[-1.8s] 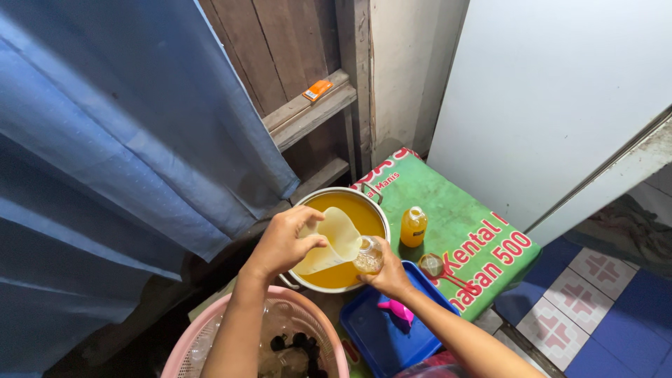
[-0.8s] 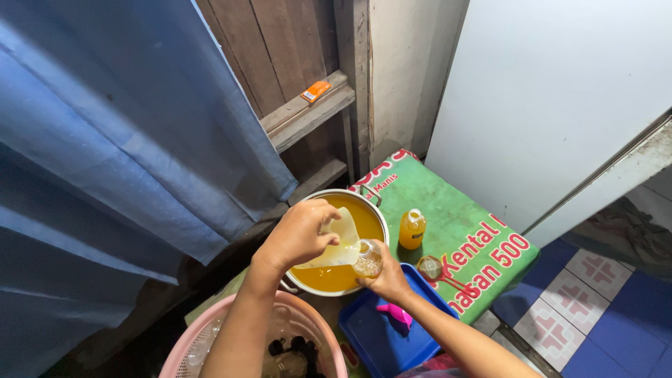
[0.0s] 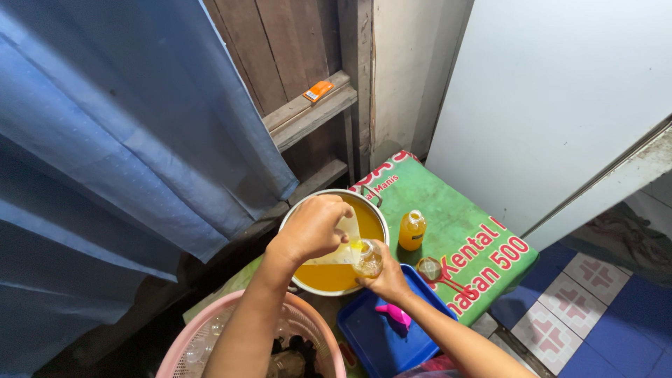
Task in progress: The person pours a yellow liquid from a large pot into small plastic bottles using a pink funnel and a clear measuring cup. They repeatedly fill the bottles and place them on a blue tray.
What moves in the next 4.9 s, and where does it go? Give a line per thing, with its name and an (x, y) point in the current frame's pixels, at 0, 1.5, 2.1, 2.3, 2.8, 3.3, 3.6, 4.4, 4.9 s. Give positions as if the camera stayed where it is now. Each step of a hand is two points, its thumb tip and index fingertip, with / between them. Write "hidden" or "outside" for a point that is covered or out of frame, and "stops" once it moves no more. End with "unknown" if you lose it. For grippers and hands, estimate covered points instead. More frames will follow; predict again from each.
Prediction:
translucent measuring cup: (334, 237) (322, 231) (317, 239) (314, 236) (304, 241) (323, 252) (319, 253) (324, 259) (333, 254)
left hand: (345, 238)/(349, 217) (369, 237)/(370, 234) (312, 235)/(302, 214) (310, 243)/(300, 221) (325, 258)/(325, 256) (327, 261)/(321, 243) (315, 256)/(302, 236) (317, 267)/(313, 234) (332, 259)/(328, 226)

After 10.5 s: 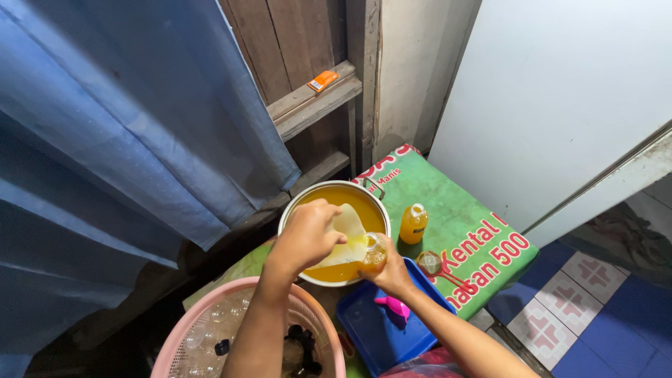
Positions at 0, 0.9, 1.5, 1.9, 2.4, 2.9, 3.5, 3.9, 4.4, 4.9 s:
translucent measuring cup: (341, 235) (336, 235) (352, 228) (345, 231) (346, 228) (322, 225) (265, 242) (267, 253) (275, 259) (280, 245)
small plastic bottle with yellow drink: (373, 255) (420, 233) (452, 203) (443, 194) (441, 200) (434, 204) stops
empty clear plastic bottle: hidden hidden hidden hidden hidden hidden hidden outside outside (356, 303)
left hand: (346, 239)/(340, 211) (330, 249)/(311, 232) (347, 244)/(330, 229) (341, 250)/(323, 235) (343, 247)/(324, 232) (319, 245)/(299, 233) (260, 262)/(236, 247) (261, 273)/(238, 256) (270, 276)/(248, 261) (276, 260)/(255, 246)
right hand: (358, 270)/(372, 234) (401, 252)/(422, 222) (432, 225)/(458, 203) (424, 216)/(447, 197) (426, 223)/(449, 200) (429, 223)/(432, 211) (328, 354)/(303, 343) outside outside/(292, 357) (398, 311)/(360, 281)

